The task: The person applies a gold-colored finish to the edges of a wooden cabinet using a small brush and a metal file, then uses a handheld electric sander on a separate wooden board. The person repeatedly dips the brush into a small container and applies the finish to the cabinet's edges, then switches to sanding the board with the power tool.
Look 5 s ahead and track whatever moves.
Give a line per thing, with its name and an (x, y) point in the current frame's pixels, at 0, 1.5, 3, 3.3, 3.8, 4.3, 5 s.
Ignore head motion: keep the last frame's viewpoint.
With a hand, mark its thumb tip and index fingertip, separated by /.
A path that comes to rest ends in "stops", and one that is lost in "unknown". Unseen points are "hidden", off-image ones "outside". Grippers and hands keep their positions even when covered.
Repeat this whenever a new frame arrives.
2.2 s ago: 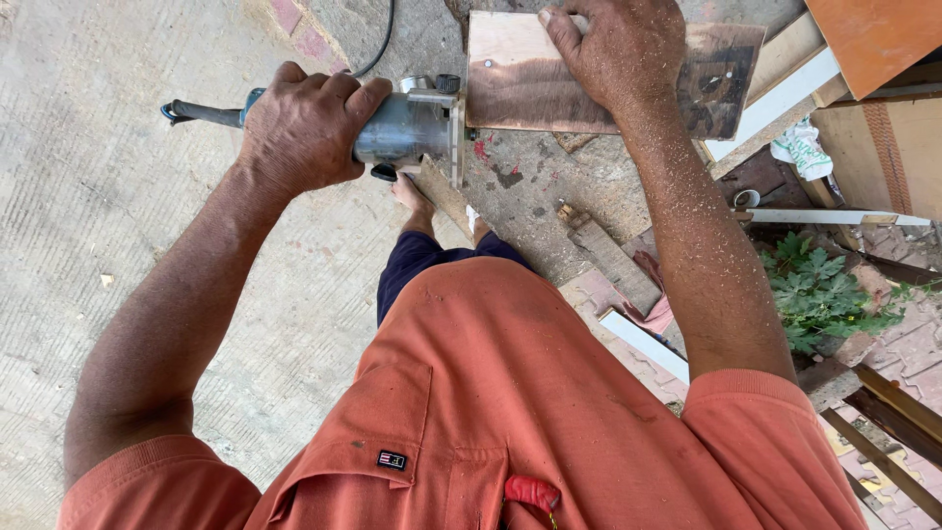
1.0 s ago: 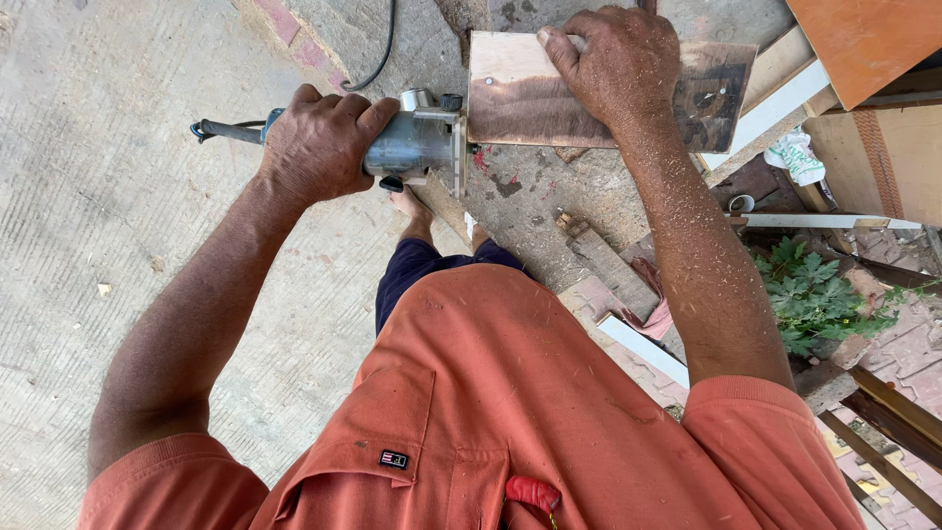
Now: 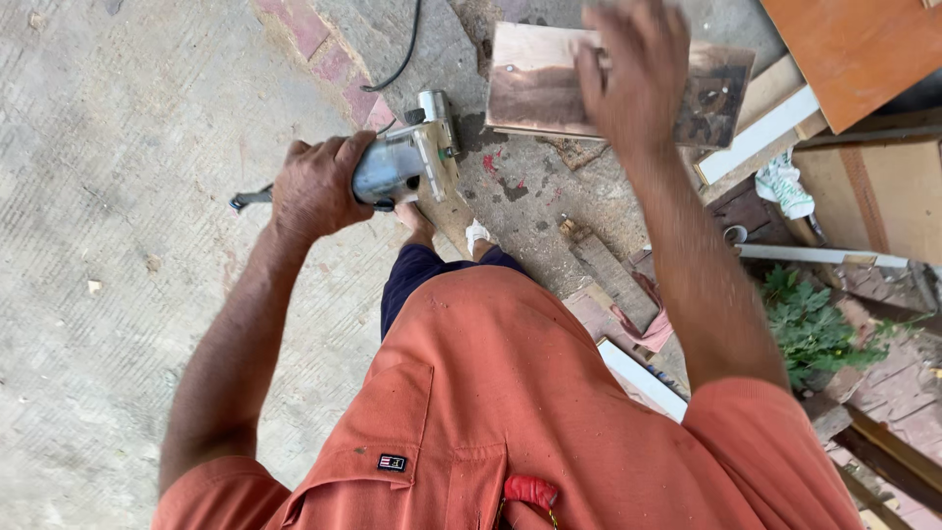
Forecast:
blue and silver corded trim router: (375, 171) (375, 221) (393, 224) (404, 223) (406, 216) (402, 225) (397, 238)
angled plywood cabinet piece: (615, 85) (615, 85) (615, 85) (618, 85) (626, 69) (595, 103) (590, 152)
left hand: (367, 204)/(370, 130) (380, 254)/(363, 199) (396, 263)/(378, 203) (410, 257)/(389, 203) (411, 255)/(391, 198) (410, 262)/(385, 206) (403, 276)/(385, 210)
right hand: (580, 50)/(590, 33) (674, 159)/(698, 144) (642, 176)/(636, 48) (621, 149)/(585, 42) (607, 87)/outside (538, 136)/(550, 118) (568, 97)/(578, 64)

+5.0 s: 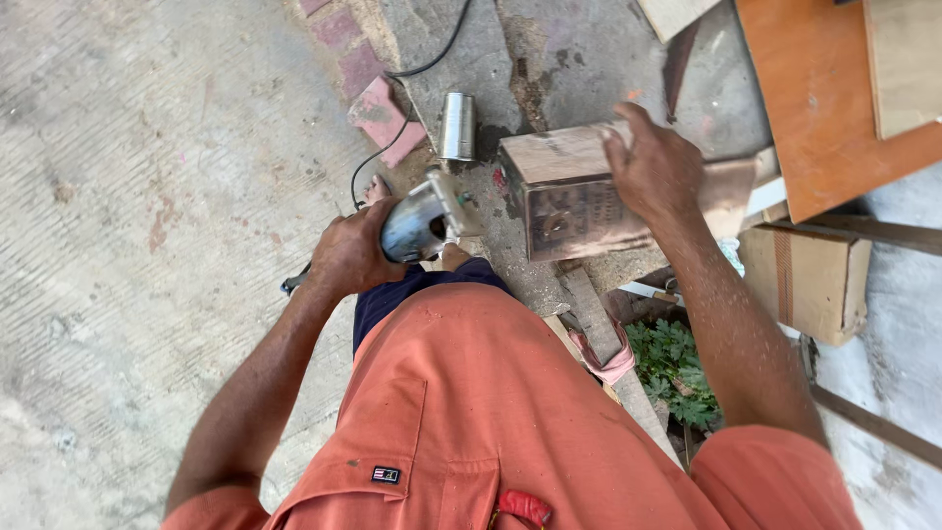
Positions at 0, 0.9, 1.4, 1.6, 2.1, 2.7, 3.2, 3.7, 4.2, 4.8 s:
blue and silver corded trim router: (405, 231) (442, 236) (438, 235) (439, 232) (441, 230) (442, 232) (426, 210) (388, 208) (372, 198) (427, 186)
angled plywood cabinet piece: (618, 194) (621, 215) (621, 214) (619, 214) (621, 215) (621, 214) (632, 191) (639, 141) stops
left hand: (403, 270)/(399, 200) (438, 278)/(439, 204) (432, 277)/(438, 201) (435, 275)/(444, 195) (426, 273)/(443, 195) (436, 274)/(444, 196) (414, 244)/(418, 173) (394, 255)/(370, 184) (381, 245)/(357, 174) (415, 227)/(424, 149)
right hand: (604, 136)/(616, 108) (600, 186)/(613, 167) (600, 191)/(612, 171) (602, 191)/(612, 171) (606, 193)/(614, 174) (605, 187)/(614, 172) (606, 121)/(613, 115) (611, 48)/(629, 49) (532, 163)/(561, 72) (589, 89)/(601, 69)

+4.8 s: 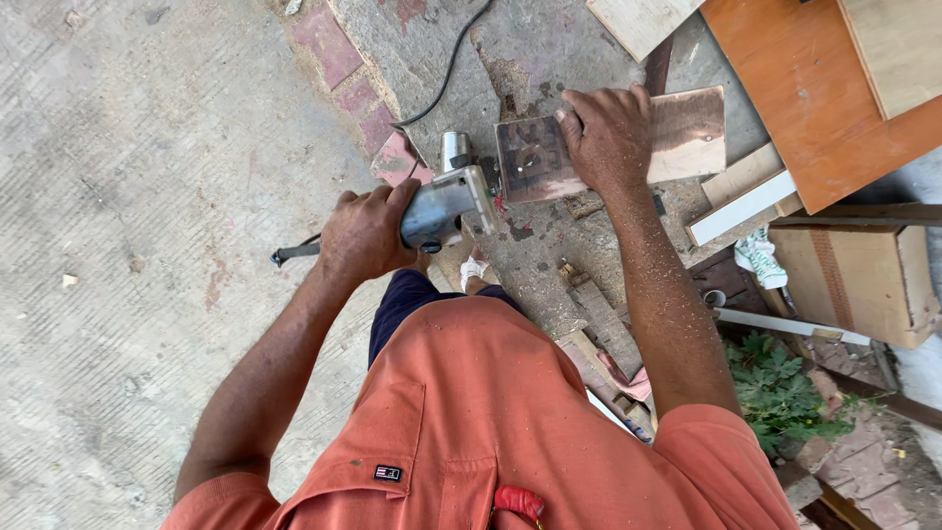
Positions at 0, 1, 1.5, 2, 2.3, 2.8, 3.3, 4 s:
blue and silver corded trim router: (419, 216) (424, 199) (413, 158) (418, 191) (426, 217) (430, 248) (337, 151) (257, 140)
left hand: (412, 254)/(413, 183) (411, 239)/(421, 166) (397, 202)/(410, 123) (408, 228)/(419, 161) (412, 260)/(422, 184) (416, 287)/(430, 215) (368, 189)/(318, 121) (250, 136)/(280, 122)
right hand: (561, 112)/(571, 94) (546, 125)/(554, 112) (543, 129)/(553, 117) (543, 126)/(552, 114) (542, 121)/(552, 113) (547, 120)/(557, 105) (473, 241)/(468, 212) (342, 202)/(345, 193)

